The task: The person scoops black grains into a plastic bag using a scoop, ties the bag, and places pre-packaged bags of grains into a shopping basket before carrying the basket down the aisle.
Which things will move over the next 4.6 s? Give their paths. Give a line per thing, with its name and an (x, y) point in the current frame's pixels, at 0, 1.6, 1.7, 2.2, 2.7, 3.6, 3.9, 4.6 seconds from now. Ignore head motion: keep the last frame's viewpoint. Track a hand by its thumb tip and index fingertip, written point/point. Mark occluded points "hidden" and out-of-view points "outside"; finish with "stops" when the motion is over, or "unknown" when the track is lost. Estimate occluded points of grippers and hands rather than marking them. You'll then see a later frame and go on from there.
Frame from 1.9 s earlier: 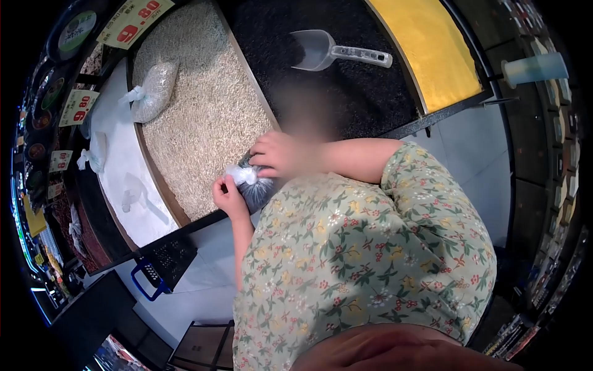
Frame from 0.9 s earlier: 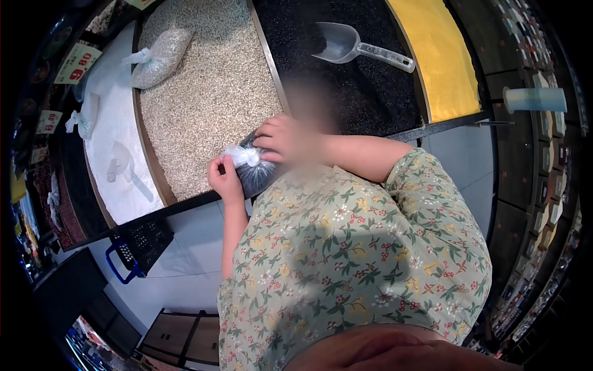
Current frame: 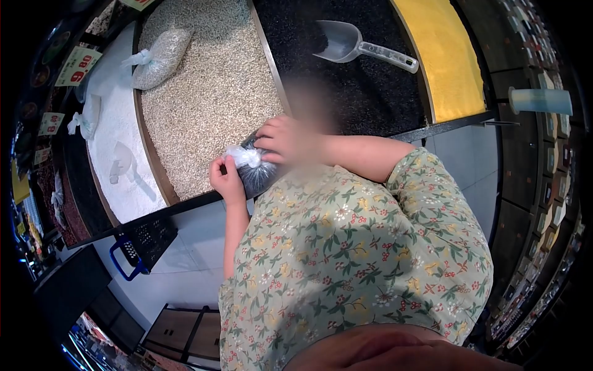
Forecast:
plastic bag of black grains: (255, 167) (255, 166) (255, 166) (255, 167) (255, 167) (260, 165) (262, 165) (228, 229)

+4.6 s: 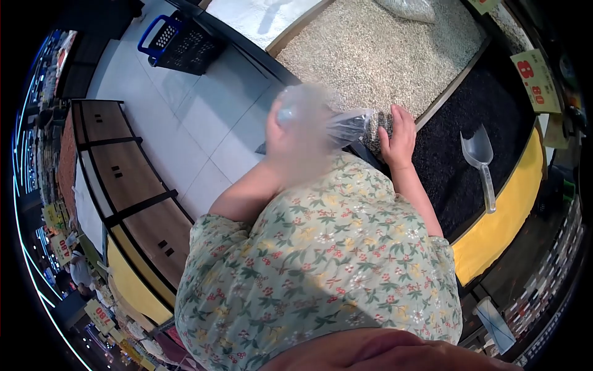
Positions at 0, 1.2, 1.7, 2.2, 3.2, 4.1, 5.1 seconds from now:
plastic bag of black grains: (345, 128) (222, 55) (182, 63) (163, 78) (170, 63) (119, 85) (113, 63)
plastic bag of beige grains: (408, 8) (408, 8) (408, 8) outside outside (160, 21) (126, 22)
left hand: (307, 110)/(311, 104) (194, 47)/(198, 42) (158, 61)/(160, 53) (141, 78)/(142, 74) (148, 67)/(149, 64) (109, 88)/(110, 86) (107, 61)/(109, 61)
right hand: (379, 128)/(393, 107) (390, 128)/(396, 112) (396, 92)/(406, 83) (392, 4)/outside outside (129, 2)/(138, 1) (110, 15)/(116, 14)

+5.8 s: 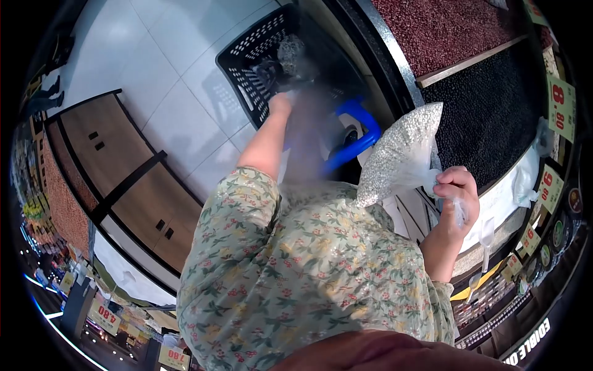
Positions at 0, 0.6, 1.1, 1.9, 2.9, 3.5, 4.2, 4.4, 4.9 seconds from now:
plastic bag of black grains: (295, 89) (339, 99) hidden hidden hidden hidden hidden hidden hidden
plastic bag of beige grains: (402, 156) (443, 150) (414, 114) (432, 162) (403, 151) (403, 151) (403, 151) (403, 151) hidden
plastic bag of white granules: (525, 183) (525, 183) (525, 183) (525, 183) (541, 232) (539, 220) (555, 243) (561, 251) (555, 272)
left hand: (290, 96)/(285, 96) (340, 122)/(340, 121) (414, 153)/(422, 134) (429, 176)/(424, 171) (398, 167)/(395, 171) (402, 186)/(400, 191) (445, 170)/(441, 162) (514, 195)/(513, 183) (526, 255)/(541, 245)
right hand: (441, 203)/(437, 188) (460, 179)/(459, 172) (419, 153)/(417, 149) (466, 233)/(468, 225) (531, 229)/(537, 235) (536, 222)/(535, 222) (553, 249)/(554, 245) (559, 254)/(560, 249) (541, 259)/(543, 259)

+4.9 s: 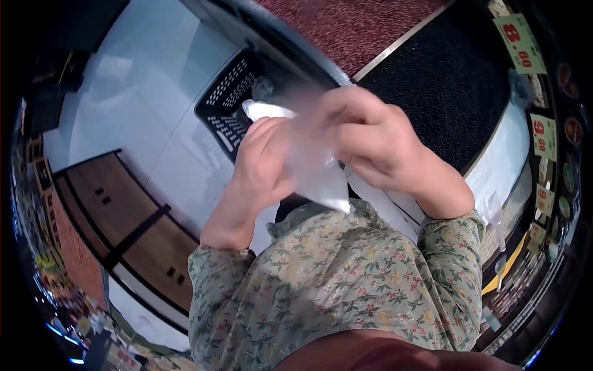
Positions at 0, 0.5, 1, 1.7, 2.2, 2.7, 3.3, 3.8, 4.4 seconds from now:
plastic bag of white granules: (310, 162) (275, 108) (277, 134) (249, 108) stops
black shopping basket with blue handle: (246, 102) (246, 102) (246, 102) (256, 117) (252, 112) (234, 93) (229, 73) (230, 68) (227, 74)
left hand: (344, 182)/(353, 141) (259, 130)/(252, 120) (267, 144)/(264, 140) (317, 157)/(317, 148) (310, 169)/(309, 155) (274, 129)/(268, 115) (256, 110)/(249, 106) (259, 113)/(252, 109) (261, 112)/(255, 106)
right hand: (385, 174)/(376, 167) (320, 99)/(309, 90) (333, 109)/(327, 104) (342, 110)/(339, 106) (344, 114)/(337, 104) (344, 118)/(331, 97) (358, 51)/(353, 39) outside outside

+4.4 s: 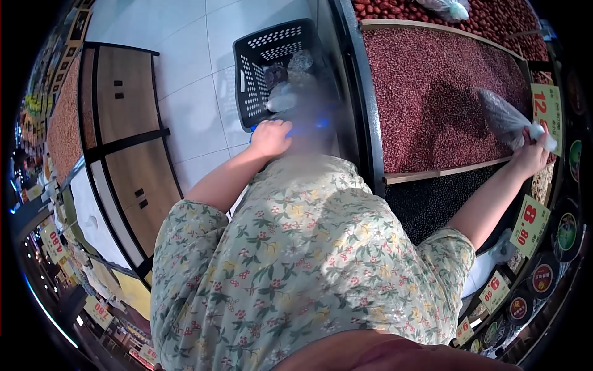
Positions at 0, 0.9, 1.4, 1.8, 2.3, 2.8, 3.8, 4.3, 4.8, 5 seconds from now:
plastic bag of red beans: (509, 121) (273, 80) (257, 65) (240, 49) (240, 49) (240, 49) (240, 49) (240, 49) hidden hidden
plastic bag of red dates: (445, 8) (445, 8) (445, 8) outside (458, 9) (356, 13) hidden hidden outside outside
black shopping basket with blue handle: (283, 76) (247, 69) (246, 63) (255, 48) (257, 49) (247, 52) (237, 50) (235, 33) (245, 7) outside
left hand: (289, 137)/(287, 130) (292, 141)/(290, 134) (293, 136)/(293, 127) (289, 135)/(289, 127) (289, 131)/(288, 120) (289, 118)/(289, 109) (288, 114)/(285, 111) (281, 95)/(279, 88) (270, 53)/(267, 48) (265, 36)/(260, 32)
right hand: (545, 134)/(541, 124) (274, 75)/(273, 79) (273, 81)/(275, 81) outside (466, 9)/(473, 11) outside (341, 72)/(340, 65) (342, 76)/(346, 77) (340, 77)/(344, 76) (337, 80)/(341, 70)

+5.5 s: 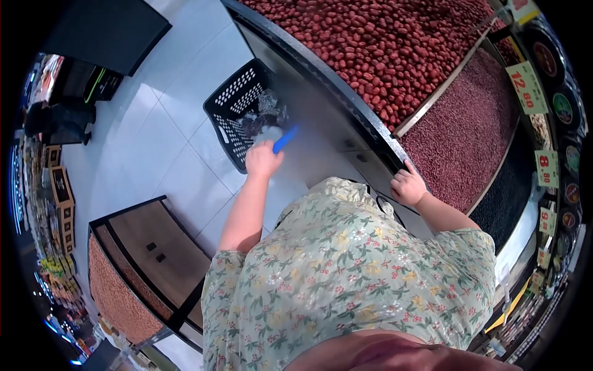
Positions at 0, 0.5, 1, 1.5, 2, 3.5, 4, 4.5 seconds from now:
black shopping basket with blue handle: (252, 113) (233, 96) (220, 76) (197, 55) (193, 40) outside outside outside
left hand: (280, 152)/(271, 150) (254, 125)/(248, 123) (239, 105)/(234, 101) (217, 80)/(212, 79) (182, 76)/(180, 72) (188, 19)/(190, 14) outside outside
right hand: (393, 191)/(398, 188) (381, 166)/(380, 162) (297, 73)/(285, 61) (294, 68)/(289, 60) (296, 70)/(294, 63) (269, 62)/(271, 58) outside outside

